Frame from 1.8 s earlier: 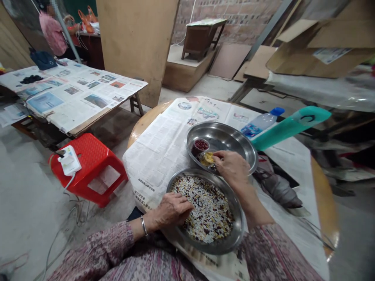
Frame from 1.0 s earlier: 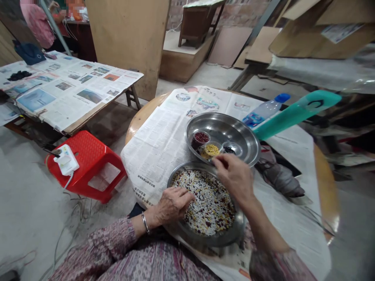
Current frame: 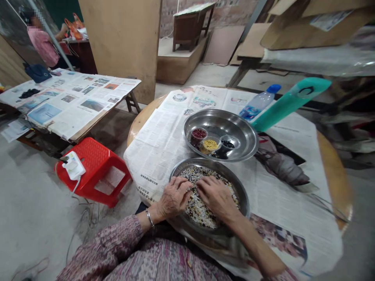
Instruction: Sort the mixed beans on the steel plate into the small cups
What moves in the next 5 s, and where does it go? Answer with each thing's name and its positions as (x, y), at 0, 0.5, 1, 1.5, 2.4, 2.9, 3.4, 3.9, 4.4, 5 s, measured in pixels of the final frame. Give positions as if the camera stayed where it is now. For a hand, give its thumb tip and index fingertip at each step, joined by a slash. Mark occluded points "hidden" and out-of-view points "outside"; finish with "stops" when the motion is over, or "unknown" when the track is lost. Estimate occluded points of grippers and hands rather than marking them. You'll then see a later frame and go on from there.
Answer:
mixed beans: (205, 197) (211, 191) (202, 195) (209, 196) (209, 196) (204, 193) (207, 191) (207, 194) (203, 198) (202, 194)
left hand: (190, 192)/(194, 187) (186, 192)/(194, 186) (194, 198)/(192, 197) (193, 197)/(190, 198) (191, 197)/(191, 197) (187, 192)/(194, 192) (187, 192)/(194, 190) (185, 193)/(192, 195) (185, 194)/(191, 196) (183, 191)/(189, 194)
right hand: (199, 188)/(196, 187) (187, 203)/(183, 200) (206, 189)/(202, 185) (232, 145)/(231, 146) (232, 143)/(232, 146) (205, 198)/(204, 200) (198, 204)/(196, 201) (205, 216)/(197, 221) (191, 184)/(192, 174) (221, 196)/(212, 187)

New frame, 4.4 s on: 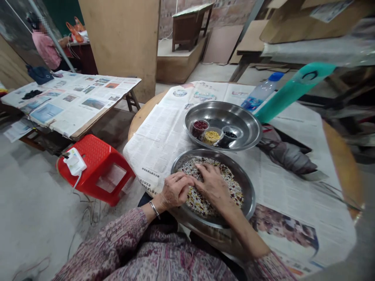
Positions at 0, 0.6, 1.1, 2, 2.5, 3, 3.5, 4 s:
mixed beans: (206, 189) (205, 186) (209, 182) (209, 181) (203, 185) (205, 181) (203, 183) (210, 180)
right hand: (193, 176)/(194, 167) (224, 186)/(215, 178) (199, 199)/(196, 189) (199, 197)/(195, 192) (214, 171)/(210, 168) (208, 193)/(201, 194) (212, 188)/(202, 184) (197, 184)/(191, 186)

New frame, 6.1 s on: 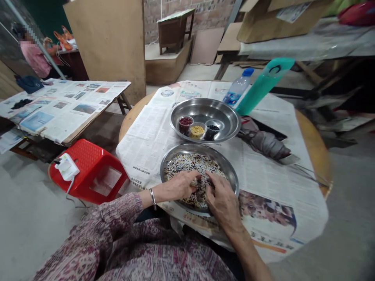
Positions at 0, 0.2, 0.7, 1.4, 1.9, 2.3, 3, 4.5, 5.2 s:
mixed beans: (193, 173) (192, 177) (197, 180) (196, 181) (195, 173) (196, 186) (193, 171) (195, 179) (195, 179)
left hand: (195, 187)/(201, 180) (208, 181)/(215, 177) (191, 174)/(191, 174) (187, 166)/(192, 166) (198, 186)/(204, 189) (203, 180)/(210, 164) (204, 197)/(209, 199) (181, 178)/(183, 178) (173, 179)/(178, 179)
right hand: (210, 186)/(205, 173) (220, 187)/(214, 170) (219, 185)/(213, 173) (218, 185)/(215, 174) (219, 185)/(216, 174) (220, 185)/(217, 173) (221, 185)/(218, 173) (218, 183)/(216, 173) (202, 182)/(208, 174)

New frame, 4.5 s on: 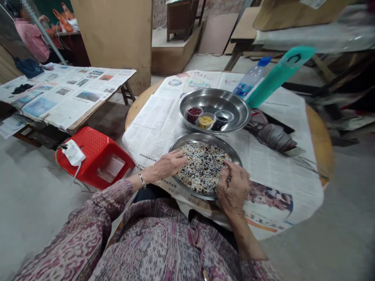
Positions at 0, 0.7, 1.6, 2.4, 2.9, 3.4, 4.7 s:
left hand: (187, 165)/(188, 165) (180, 165)/(184, 165) stops
right hand: (224, 169)/(222, 161) (207, 169)/(214, 162) (190, 182)/(181, 181) (193, 177)/(185, 172) (180, 162)/(178, 158) (202, 178)/(198, 171) (201, 175)/(197, 177)

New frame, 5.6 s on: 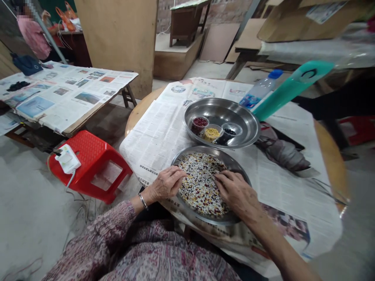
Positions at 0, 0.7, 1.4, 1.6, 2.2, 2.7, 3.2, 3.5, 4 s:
left hand: (182, 179)/(187, 177) (184, 182)/(189, 180) (189, 188)/(188, 186) (188, 189)/(186, 186) (188, 186)/(188, 183) (189, 187)/(188, 179) (188, 187)/(190, 172) stops
right hand: (215, 181)/(212, 178) (204, 170)/(199, 169) (202, 122)/(201, 123) (195, 123)/(193, 122) (196, 165)/(194, 167) (205, 165)/(202, 163) (193, 177)/(189, 177) (208, 172)/(204, 167) (202, 183)/(196, 180)

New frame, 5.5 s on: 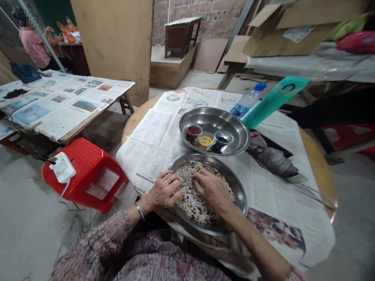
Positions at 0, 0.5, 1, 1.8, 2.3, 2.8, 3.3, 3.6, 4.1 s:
left hand: (185, 192)/(183, 189) (185, 192)/(180, 192) (185, 192)/(180, 192) (182, 190)/(183, 185) (183, 189)/(183, 185) (186, 192)/(183, 191) (198, 192)/(200, 191) (205, 183)/(209, 175) (190, 185)/(192, 188)
right hand: (194, 177)/(191, 179) (206, 140)/(204, 139) (207, 138)/(205, 139) (202, 169)/(198, 167) (199, 185)/(193, 184) (199, 192)/(193, 189) (207, 195)/(202, 192) (209, 200)/(205, 200) (207, 199)/(201, 199)

